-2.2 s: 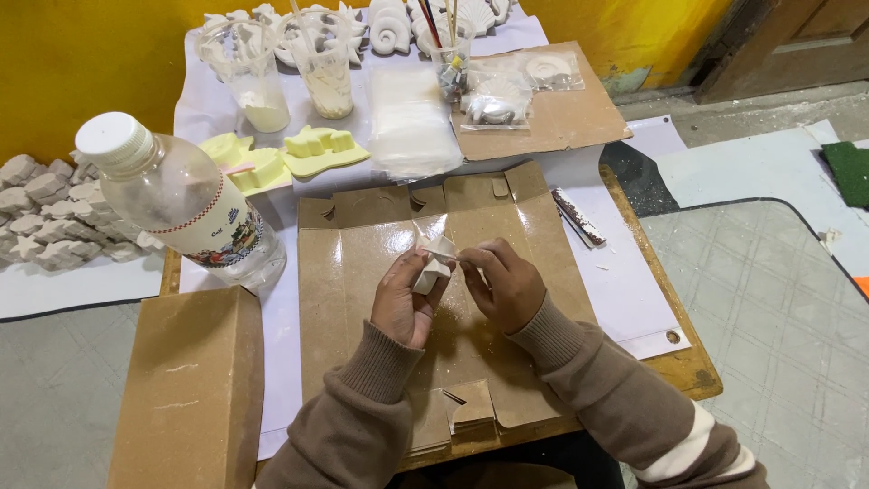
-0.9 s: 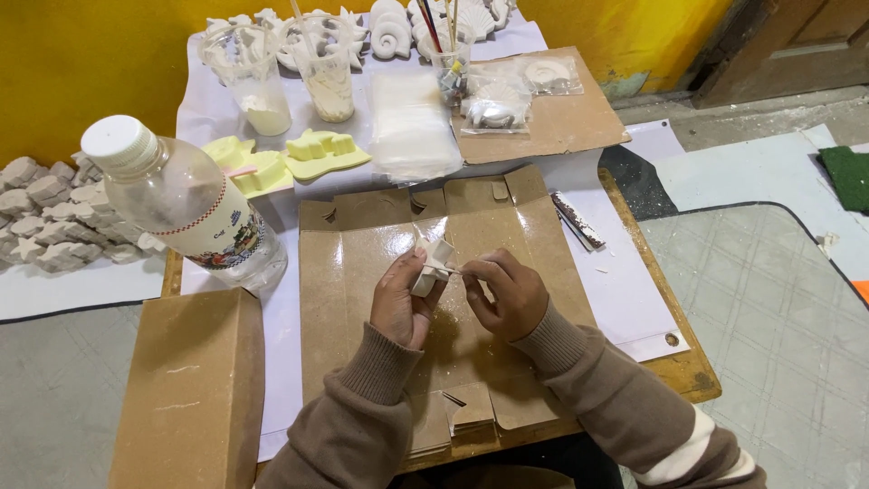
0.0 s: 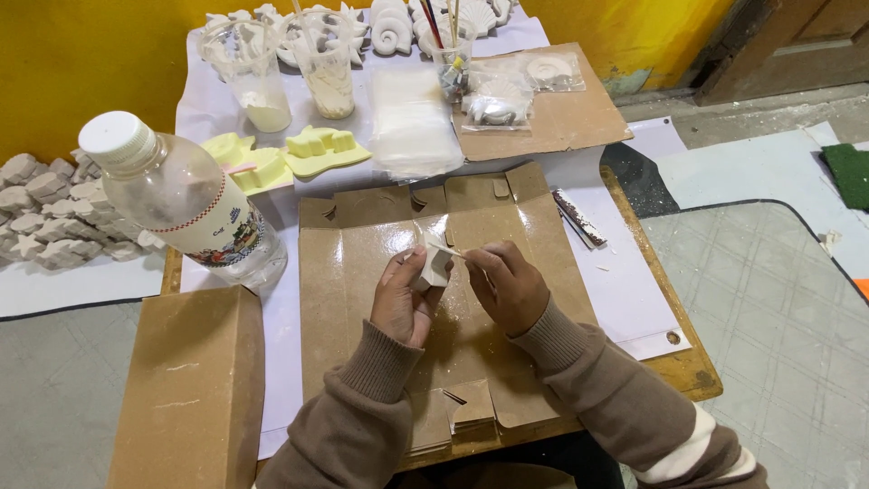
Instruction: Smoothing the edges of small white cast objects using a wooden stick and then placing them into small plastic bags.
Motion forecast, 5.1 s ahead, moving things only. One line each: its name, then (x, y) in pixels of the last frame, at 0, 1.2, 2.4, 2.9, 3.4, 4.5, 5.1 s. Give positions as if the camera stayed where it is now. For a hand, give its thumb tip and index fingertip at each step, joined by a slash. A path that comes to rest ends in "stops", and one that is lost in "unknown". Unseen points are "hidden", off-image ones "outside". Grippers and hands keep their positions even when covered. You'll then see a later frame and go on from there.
white plaster star: (434, 262) (426, 260) (421, 252) (424, 252) (406, 244) (413, 254) (412, 251)
flat wooden stick: (452, 251) (441, 279) (452, 251) (454, 259) (448, 269) (446, 249) (442, 260)
left hand: (421, 249)/(419, 251) (416, 243)/(412, 254) (429, 260)/(407, 229) (422, 256)/(406, 231) (405, 252)/(385, 228) (411, 251)/(401, 240) (406, 251)/(397, 240)
right hand: (473, 260)/(466, 255) (466, 281)/(452, 281) (479, 257)/(468, 253) (478, 259)/(461, 255) (474, 267)/(459, 266) (472, 257)/(463, 254) (468, 262)/(454, 259)

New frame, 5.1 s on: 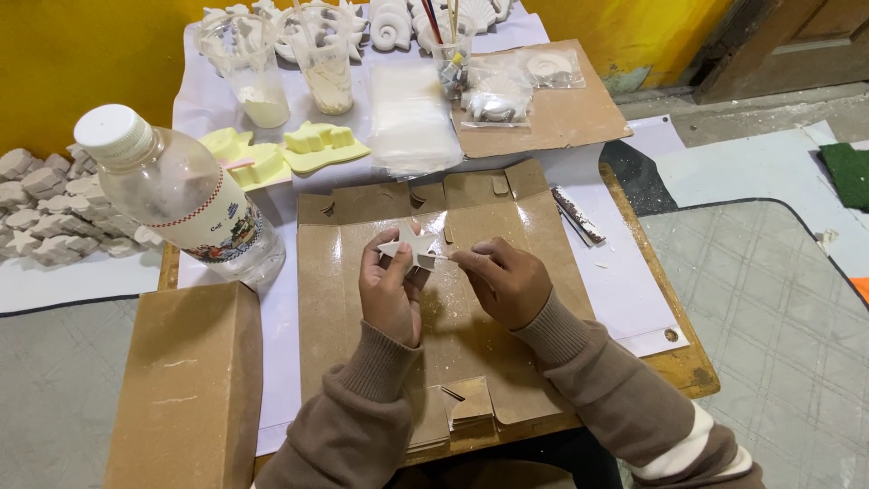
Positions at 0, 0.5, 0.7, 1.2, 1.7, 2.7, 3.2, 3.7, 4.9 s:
white plaster star: (410, 249) (408, 245) (413, 244) (426, 244) (432, 250) (439, 253) (435, 255) (442, 265) (442, 260)
flat wooden stick: (440, 257) (452, 246) (447, 249) (474, 228) (455, 247) (457, 245) (473, 239) (457, 254) (477, 236)
left hand: (404, 248)/(395, 238) (413, 256)/(391, 235) (425, 257)/(398, 229) (425, 249)/(411, 225) (432, 251)/(418, 224) (428, 251)/(425, 238) (430, 253)/(424, 236) (434, 261)/(426, 243) (443, 261)/(431, 222)
right hand: (466, 259)/(453, 256) (476, 251)/(467, 249) (471, 255)/(461, 252) (494, 234)/(484, 227) (479, 248)/(469, 247) (475, 249)/(471, 244) (496, 235)/(484, 236) (481, 250)/(472, 251) (496, 236)/(492, 233)

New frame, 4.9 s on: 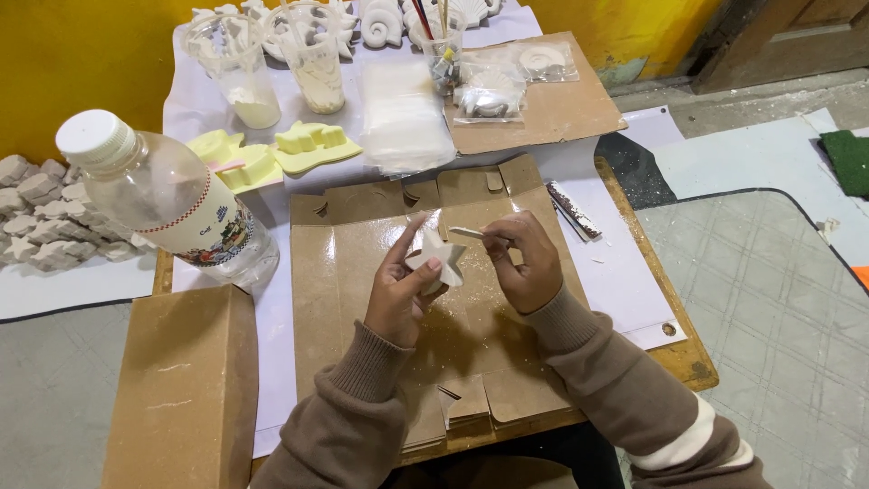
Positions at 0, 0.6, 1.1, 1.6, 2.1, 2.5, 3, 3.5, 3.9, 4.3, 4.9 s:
white plaster star: (436, 258) (447, 268) (443, 264) (441, 264) (443, 268) (434, 261) (433, 256) (447, 272) (444, 265) (437, 261) (445, 268)
flat wooden stick: (470, 234) (453, 252) (461, 254) (451, 252) (454, 246) (461, 240) (465, 239) (456, 253) (461, 253) (466, 240) (464, 239)
left hand: (436, 259)/(424, 220) (439, 264)/(443, 245) (436, 264)/(441, 236) (430, 261)/(434, 240) (432, 267)/(442, 238) (422, 261)/(427, 237) (422, 259)/(423, 220) (436, 272)/(435, 248) (430, 264)/(432, 247) (429, 258)/(429, 241) (433, 266)/(437, 246)
right hand: (489, 232)/(485, 230) (474, 248)/(469, 247) (480, 249)/(475, 251) (473, 249)/(468, 247) (474, 252)/(471, 246) (483, 248)/(478, 241) (487, 239)/(480, 234) (477, 250)/(473, 247) (483, 251)/(476, 251) (491, 237)/(481, 236) (489, 245)/(480, 240)

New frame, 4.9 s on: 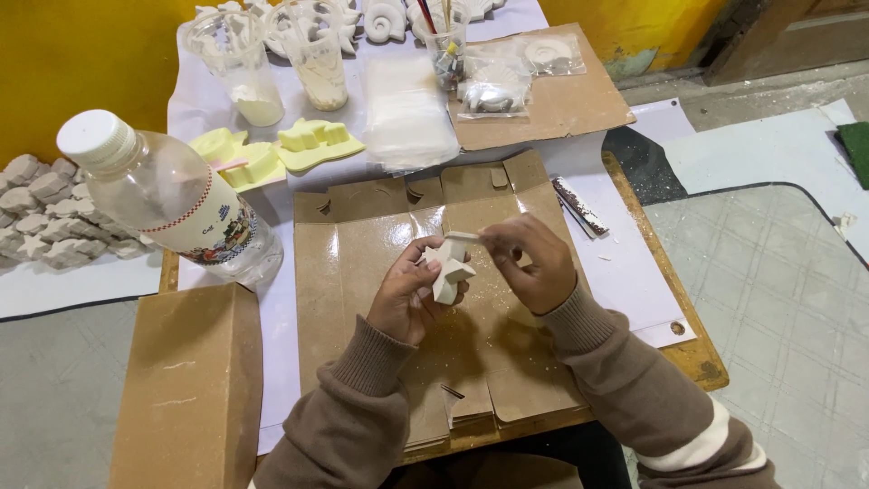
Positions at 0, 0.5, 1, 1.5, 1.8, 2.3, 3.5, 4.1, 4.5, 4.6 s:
white plaster star: (448, 266) (425, 250) (409, 244) (406, 244) (410, 241) (425, 247) (426, 240) (416, 242) stops
flat wooden stick: (467, 236) (475, 219) (437, 248) (440, 239) (458, 223) (455, 227) (457, 224) (434, 246) (435, 244) (432, 252)
left hand: (436, 264)/(440, 244) (436, 255)/(408, 240) (424, 243)/(398, 230) (417, 241)/(398, 232) (428, 248)/(400, 231) (428, 244)/(419, 221) (439, 261)/(409, 210) (426, 257)/(396, 214) stops
right hand: (492, 243)/(483, 237) (496, 226)/(490, 217) (467, 258)/(453, 248) (467, 254)/(453, 241) (483, 242)/(470, 223) (485, 234)/(472, 225) (487, 232)/(473, 224) (469, 251)/(448, 245) (473, 250)/(451, 243) (465, 255)/(446, 250)

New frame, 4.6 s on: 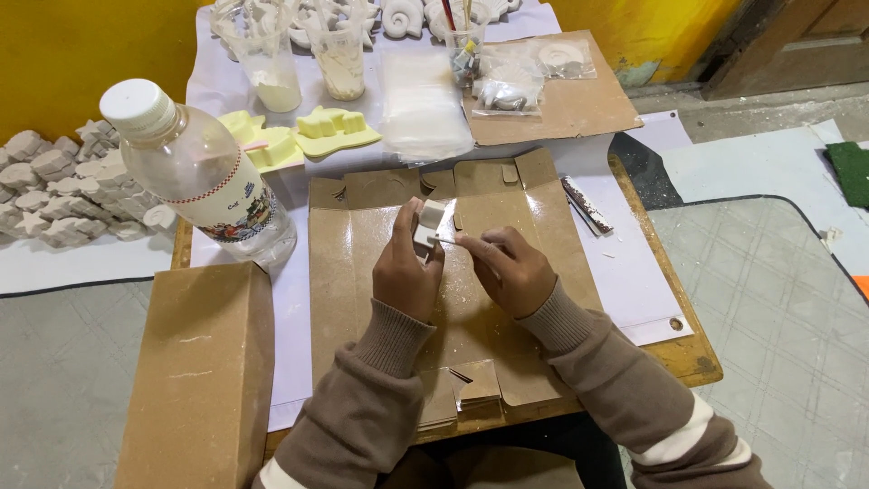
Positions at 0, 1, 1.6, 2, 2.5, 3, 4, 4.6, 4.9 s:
flat wooden stick: (447, 240) (471, 214) (455, 229) (458, 231) (458, 224) (462, 232) (454, 241) (465, 221) (462, 218)
left hand: (434, 247)/(409, 204) (447, 240)/(433, 211) (418, 227)/(426, 210) (418, 223)/(420, 209) (425, 225)/(428, 209) (421, 222)/(424, 206) (409, 221)/(413, 205) (419, 229)/(419, 213) (416, 227)/(414, 214)
right hand: (478, 245)/(461, 239) (502, 223)/(488, 212) (485, 238)/(470, 232) (487, 238)/(471, 231) (490, 236)/(476, 228) (484, 236)/(476, 232) (476, 245)/(471, 238) (486, 232)/(480, 226) (483, 230)/(477, 224)

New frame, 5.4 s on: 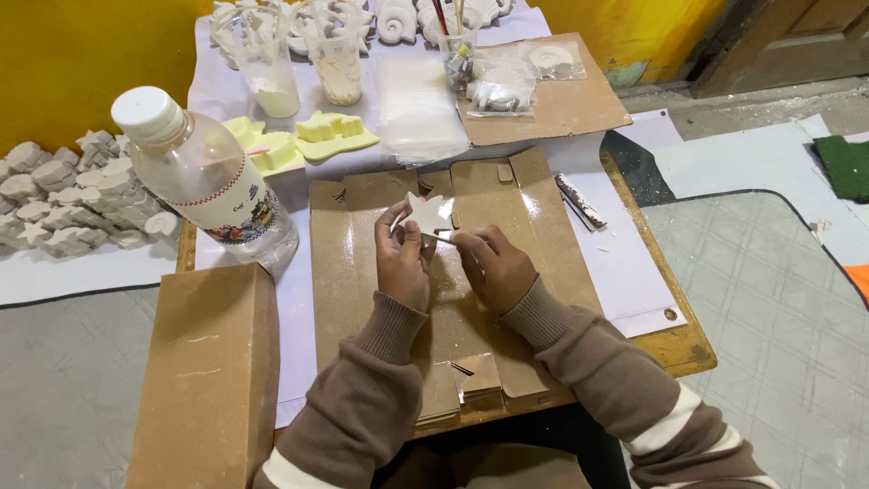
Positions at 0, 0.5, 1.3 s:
white plaster star: (426, 217) (417, 233) (437, 231)
left hand: (411, 224)/(402, 210) (404, 222)/(396, 206) (426, 225)/(423, 209)

